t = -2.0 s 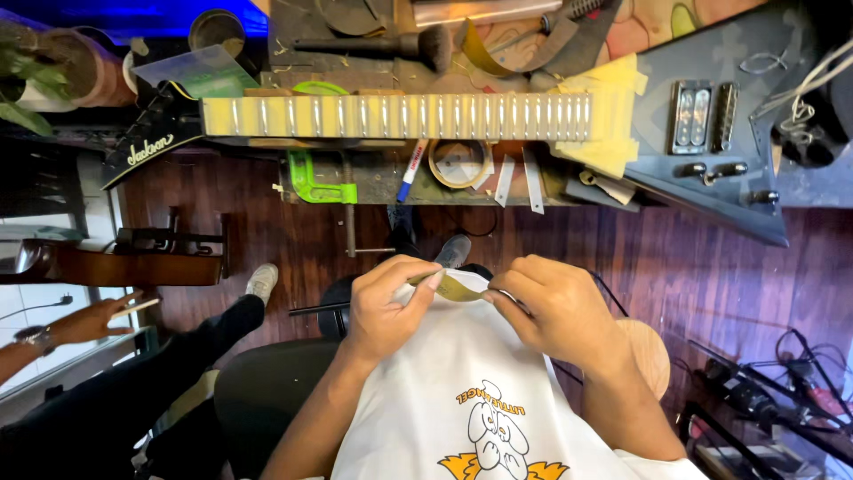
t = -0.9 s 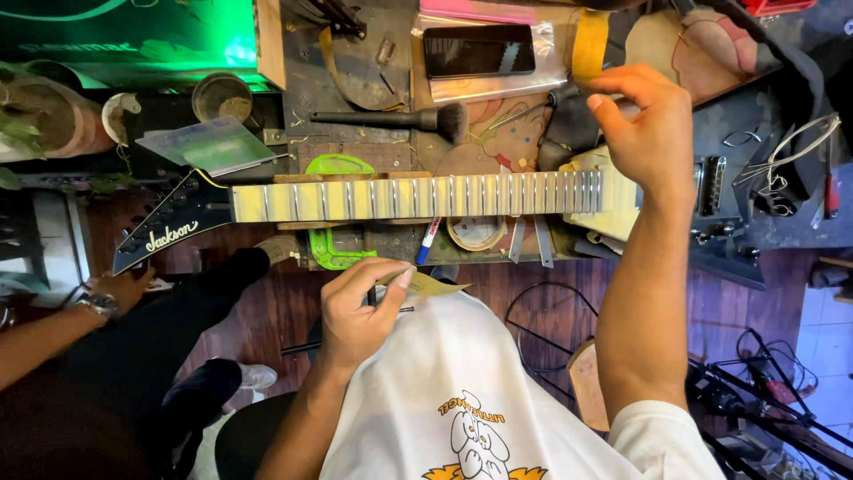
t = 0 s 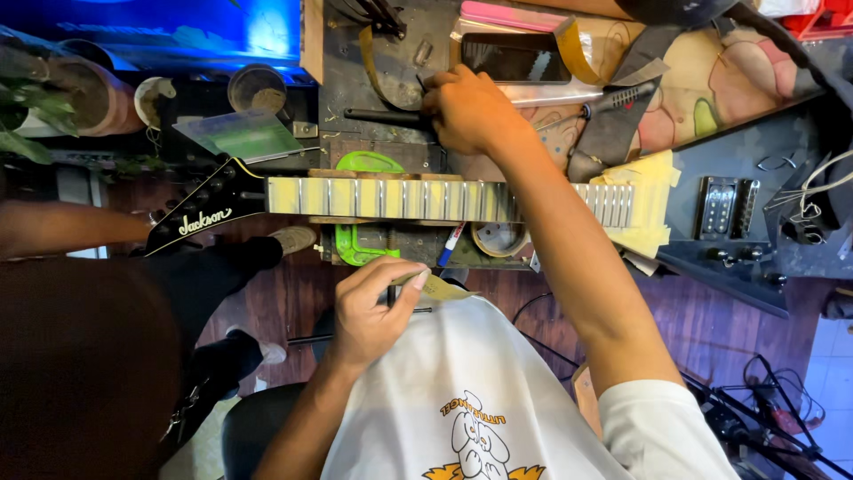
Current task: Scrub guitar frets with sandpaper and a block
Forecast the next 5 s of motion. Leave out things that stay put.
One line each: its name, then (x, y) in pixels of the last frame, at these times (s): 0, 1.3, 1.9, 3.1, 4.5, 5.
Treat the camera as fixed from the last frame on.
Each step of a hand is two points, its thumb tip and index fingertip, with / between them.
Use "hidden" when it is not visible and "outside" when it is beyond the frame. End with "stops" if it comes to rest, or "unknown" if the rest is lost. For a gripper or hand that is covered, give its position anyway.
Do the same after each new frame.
grey sandpaper strip with olive-yellow backing: (440, 287) (426, 304) (487, 335) (499, 324) (429, 346) (414, 318)
small dark sanding block: hidden (434, 126) (551, 262) (608, 321) (450, 299) (430, 263)
curved tan-grey sandpaper strip: (377, 83) (601, 38) stops
left hand: (421, 275)/(419, 270) (400, 295)/(401, 288) (452, 315)/(459, 312) (454, 331)/(465, 314) (436, 320)/(439, 321) (417, 278)/(421, 281)
right hand: (439, 117)/(423, 114) (419, 114)/(435, 110) (543, 293)/(555, 229) (620, 358)/(599, 289) (455, 291)/(441, 300) (434, 249)/(426, 264)

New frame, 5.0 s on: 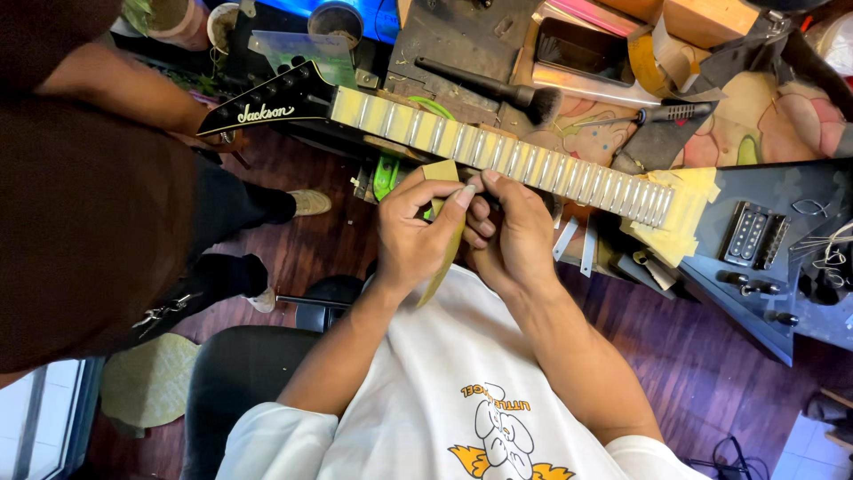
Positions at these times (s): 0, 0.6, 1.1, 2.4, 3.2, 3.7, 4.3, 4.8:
grey sandpaper strip with olive-yellow backing: (449, 233) (442, 232) (441, 235) (444, 224) (480, 195) (524, 211) (589, 210) (582, 207)
small dark sanding block: (477, 187) (476, 174) (472, 175) (462, 178) (524, 213) (551, 232) (581, 219) (575, 211)
left hand: (467, 189)/(468, 195) (472, 180)/(474, 181) (474, 184)/(475, 184) (457, 182)/(458, 181) (475, 201)/(442, 142) (506, 206)/(517, 186) (561, 216)/(577, 192) (581, 208)/(592, 193)
right hand: (486, 173)/(473, 188) (481, 161)/(465, 173) (475, 161)/(466, 177) (468, 164)/(459, 182) (520, 219)/(546, 192) (551, 238)/(564, 209) (575, 228)/(588, 214) (565, 224)/(583, 214)

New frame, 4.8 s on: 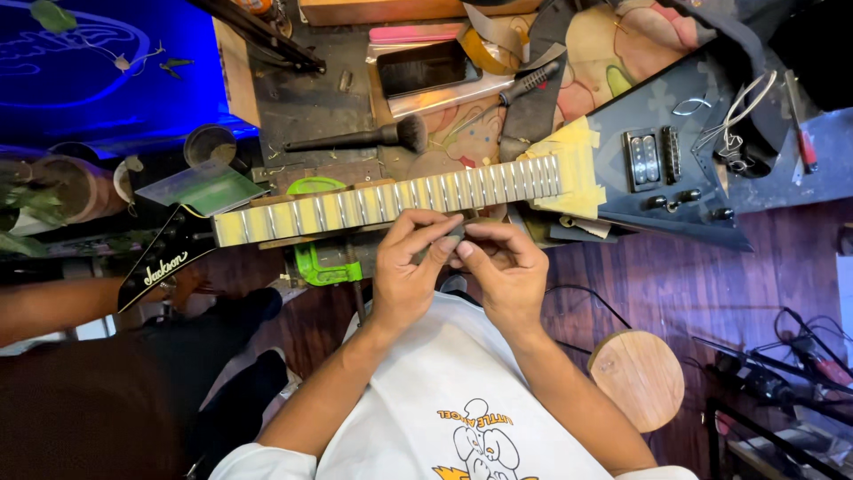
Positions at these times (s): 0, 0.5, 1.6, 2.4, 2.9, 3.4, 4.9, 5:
grey sandpaper strip with olive-yellow backing: (460, 229) (472, 224) (615, 223) (627, 224) (623, 252) (650, 252) (594, 277) (598, 276)
small dark sanding block: (456, 236) (468, 238) (534, 253) (530, 254) (524, 268) (543, 277) (563, 249) (578, 229)
left hand: (451, 238)/(456, 218) (461, 243)/(462, 230) (532, 258)/(538, 239) (529, 255)/(535, 241) (526, 272)/(531, 254) (538, 270)/(547, 266) (557, 240)/(559, 239) (533, 233)/(527, 218)
right hand: (459, 247)/(471, 229) (469, 247)/(481, 233) (530, 259)/(542, 257) (542, 274)/(541, 258) (538, 295)/(534, 276) (543, 309)/(548, 284) (566, 268)/(558, 249) (562, 245)/(574, 227)

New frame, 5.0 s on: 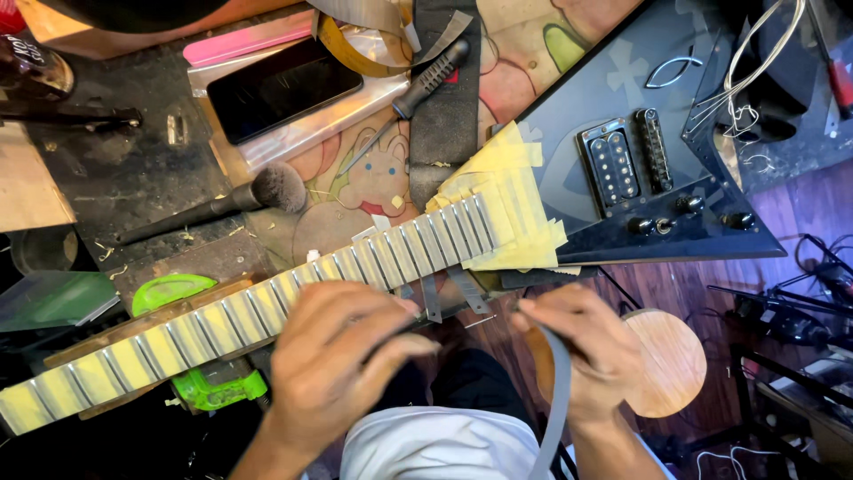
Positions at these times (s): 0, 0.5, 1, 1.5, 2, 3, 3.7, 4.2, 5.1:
grey sandpaper strip with olive-yellow backing: (557, 393) (485, 333) (465, 317) (456, 295) (447, 293) (461, 309) (440, 260) (433, 287) (460, 303)
small dark sanding block: (520, 311) (499, 253) (494, 247) hidden hidden hidden hidden hidden hidden
left hand: (437, 363)/(424, 337) (320, 256)/(302, 251) (320, 249)/(308, 248) (318, 252)/(310, 275) (316, 252)/(309, 274) (316, 252)/(307, 282) (315, 257)/(309, 279) stops
right hand: (502, 335)/(512, 314) (497, 258)/(509, 252) (493, 252)/(502, 246) (493, 236)/(496, 233) (486, 230)/(491, 221) (495, 249)/(500, 240) (487, 214)/(478, 198) (482, 224)/(482, 212) (487, 239)/(492, 229)

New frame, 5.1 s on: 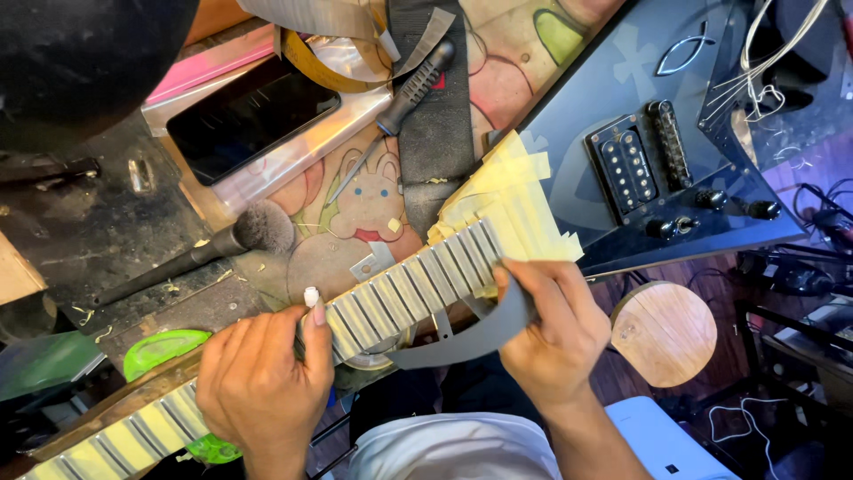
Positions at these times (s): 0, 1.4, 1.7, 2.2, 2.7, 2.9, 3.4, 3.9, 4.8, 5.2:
grey sandpaper strip with olive-yellow backing: (473, 340) (481, 351) (456, 299) (444, 323) (482, 351) (447, 302) (467, 351) (473, 333) (451, 280) (449, 287)
right hand: (494, 266)/(498, 254) (509, 282)/(515, 273) (483, 232)/(485, 227) (491, 249)/(486, 234) (505, 268)/(512, 257) (476, 227)/(472, 217) (494, 267)/(502, 253) (498, 264)/(512, 253) (479, 224)/(480, 214) (478, 231)/(482, 218)

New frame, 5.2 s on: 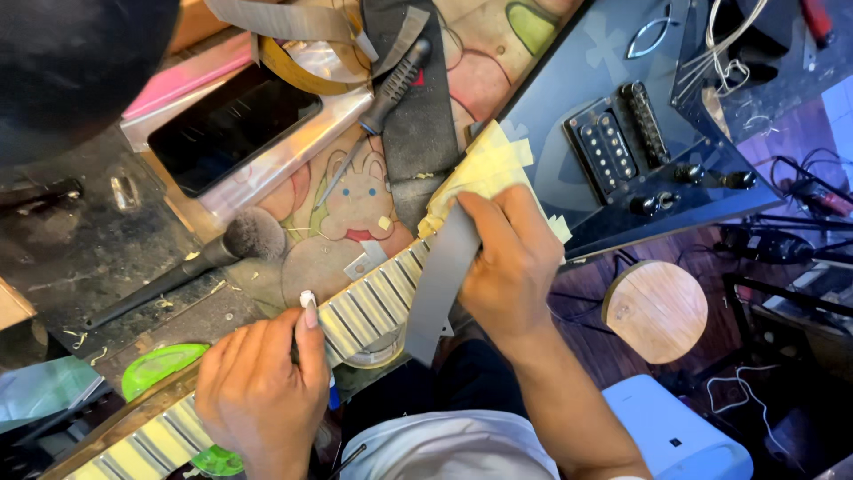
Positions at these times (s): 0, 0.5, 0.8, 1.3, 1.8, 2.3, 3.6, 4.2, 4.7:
grey sandpaper strip with olive-yellow backing: (443, 280) (490, 343) (484, 339) (465, 293) (443, 292) (482, 335) (536, 397) (553, 435) (541, 437)
small dark sanding block: hidden (503, 257) hidden hidden hidden hidden (523, 315) (501, 427) (494, 428)
left hand: (305, 308)/(306, 324) (299, 307)/(303, 326) (300, 306)/(304, 325) (299, 307)/(304, 328) (297, 307)/(302, 326) (296, 304)/(300, 319) (298, 306)/(302, 325) (494, 445)/(501, 413) (487, 433)/(486, 420)
right hand: (466, 222)/(469, 209) (505, 261)/(519, 253) (502, 265)/(513, 258) (483, 231)/(491, 217) (504, 248)/(466, 217) (489, 259)/(498, 247) (528, 319)/(539, 308) (511, 436)/(509, 408) (491, 447)/(506, 403)

